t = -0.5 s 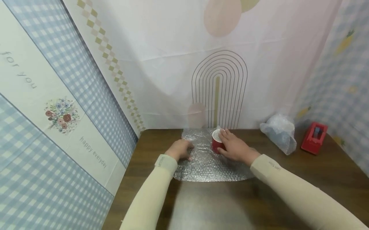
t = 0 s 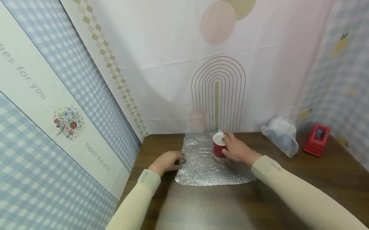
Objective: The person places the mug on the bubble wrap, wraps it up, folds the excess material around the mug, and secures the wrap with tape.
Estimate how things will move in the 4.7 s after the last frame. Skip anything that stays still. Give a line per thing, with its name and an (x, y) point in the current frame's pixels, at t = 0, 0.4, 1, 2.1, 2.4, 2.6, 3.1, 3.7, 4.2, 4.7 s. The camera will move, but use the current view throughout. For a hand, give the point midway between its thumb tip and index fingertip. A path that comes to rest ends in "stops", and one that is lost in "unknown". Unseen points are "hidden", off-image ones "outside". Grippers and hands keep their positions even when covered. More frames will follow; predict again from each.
bubble wrap sheet: (211, 163) (212, 163) (226, 157) (230, 157) (229, 156) (225, 156) (225, 155) (226, 155) (230, 155) (235, 156)
left hand: (183, 163) (186, 162) (206, 140) (219, 132) (211, 129) (196, 129) (199, 133) (211, 133) (221, 136) (223, 143)
right hand: (224, 144) (224, 144) (227, 141) (227, 137) (226, 143) stops

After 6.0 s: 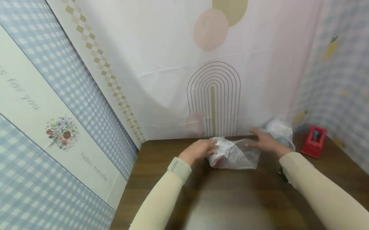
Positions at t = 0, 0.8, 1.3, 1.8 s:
bubble wrap sheet: (232, 155) (230, 153) (220, 154) (222, 154)
right hand: (246, 137) (234, 138) (223, 148) (225, 148)

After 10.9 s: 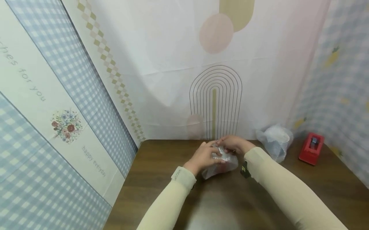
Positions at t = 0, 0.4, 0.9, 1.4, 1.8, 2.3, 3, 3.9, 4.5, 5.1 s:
right hand: (218, 145) (216, 143) (218, 147) (216, 142) (217, 140) (216, 137) (217, 137) (218, 143) (219, 147) (221, 149)

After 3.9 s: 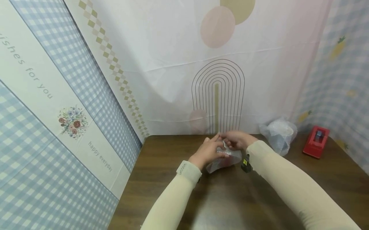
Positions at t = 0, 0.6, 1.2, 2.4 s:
right hand: (221, 138) (223, 142) (224, 144) (231, 151)

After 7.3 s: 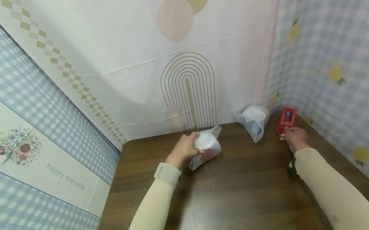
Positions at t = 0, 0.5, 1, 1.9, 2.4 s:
piece of clear tape: (285, 130) (271, 126) (256, 122) (205, 129) (204, 130)
left hand: (202, 143) (201, 144) (204, 144) (203, 133) (203, 133)

